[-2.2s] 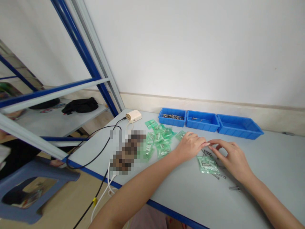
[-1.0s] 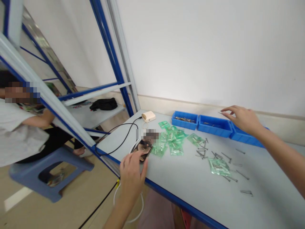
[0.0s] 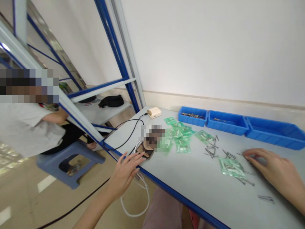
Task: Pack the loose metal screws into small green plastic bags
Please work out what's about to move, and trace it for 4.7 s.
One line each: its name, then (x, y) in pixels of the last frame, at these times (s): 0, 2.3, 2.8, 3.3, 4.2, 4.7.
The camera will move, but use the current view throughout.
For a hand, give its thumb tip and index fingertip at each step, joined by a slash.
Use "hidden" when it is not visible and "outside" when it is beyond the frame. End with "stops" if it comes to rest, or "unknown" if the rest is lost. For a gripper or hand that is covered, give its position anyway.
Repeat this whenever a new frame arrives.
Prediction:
left hand: (136, 168)/(144, 159) (144, 153)/(146, 143) (153, 136)/(155, 129) (159, 135)/(160, 126) (235, 147)/(227, 152) (237, 149)/(231, 155)

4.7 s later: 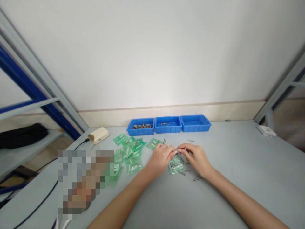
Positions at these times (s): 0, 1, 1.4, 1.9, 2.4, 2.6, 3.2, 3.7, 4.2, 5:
long metal screw: (178, 150) (174, 150) (176, 151) (177, 151) (178, 151) (179, 149) (179, 150) (171, 129) hidden hidden
left hand: (175, 151)/(174, 158) (173, 149)/(171, 159) (175, 151)/(174, 154) (175, 150)/(172, 157) (176, 150)/(175, 157) (177, 151)/(177, 152) (178, 150)/(176, 154) (167, 146)/(165, 142) (160, 149)/(159, 149) (164, 152)/(161, 149)
right hand: (179, 150)/(177, 153) (177, 154)/(176, 151) (178, 151)/(176, 152) (179, 152)/(178, 151) (181, 152)/(179, 151) (180, 151)/(180, 150) (180, 152)/(180, 150) (172, 129)/(172, 129) (174, 140)/(172, 139) (171, 148)/(171, 149)

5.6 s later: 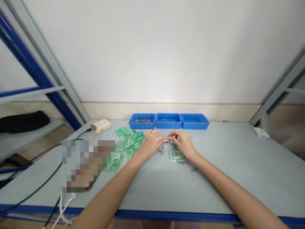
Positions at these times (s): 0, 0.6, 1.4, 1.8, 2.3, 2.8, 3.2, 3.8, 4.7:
left hand: (167, 140)/(164, 141) (165, 137)/(162, 143) (162, 135)/(161, 138) (164, 137)/(163, 142) (165, 138)/(163, 141) (166, 138)/(163, 139) (169, 139)/(167, 137) (170, 138)/(167, 136) (171, 139)/(165, 134)
right hand: (168, 137)/(168, 138) (167, 138)/(166, 137) (164, 143)/(164, 137) (167, 138)/(166, 140) (167, 138)/(166, 139) (166, 140)/(164, 138) stops

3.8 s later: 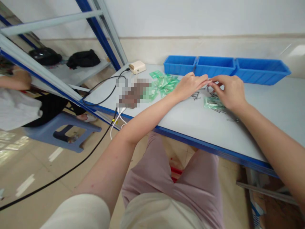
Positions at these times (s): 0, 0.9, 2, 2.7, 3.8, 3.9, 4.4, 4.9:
long metal screw: hidden hidden hidden hidden hidden hidden (201, 88) (203, 81)
left hand: (210, 82)/(204, 82) (211, 81)/(202, 80) (205, 79)/(203, 79) (204, 80)/(200, 83) (197, 60)/(193, 72) (195, 61)/(191, 74) (200, 77)/(194, 84) (202, 86)/(198, 84)
right hand: (208, 83)/(207, 82) (208, 81)/(210, 80) (209, 80)/(206, 79) (210, 80)/(207, 81) (223, 51)/(221, 51) (217, 63)/(216, 63) (206, 89)/(203, 87) (205, 79)/(204, 82)

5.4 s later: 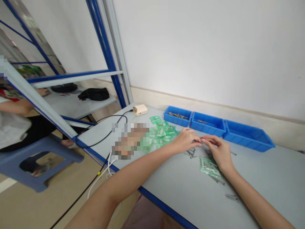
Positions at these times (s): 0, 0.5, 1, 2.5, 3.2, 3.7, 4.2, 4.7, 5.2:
left hand: (203, 146)/(201, 144) (202, 139)/(201, 139) (205, 141)/(201, 140) stops

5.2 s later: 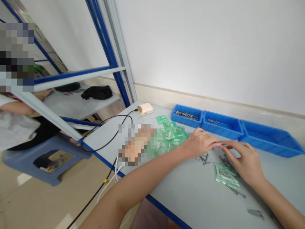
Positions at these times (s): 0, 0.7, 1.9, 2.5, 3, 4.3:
long metal screw: (220, 144) (221, 115) hidden hidden hidden hidden
left hand: (221, 145)/(215, 144) (212, 133)/(206, 136) (215, 144)/(213, 145) (216, 145)/(213, 144) (218, 144)/(212, 145) (219, 144)/(210, 147)
right hand: (222, 148)/(220, 143) (222, 118)/(223, 115) (219, 146)/(217, 144) (222, 147)/(218, 144) (224, 147)/(218, 144) (225, 147)/(220, 144)

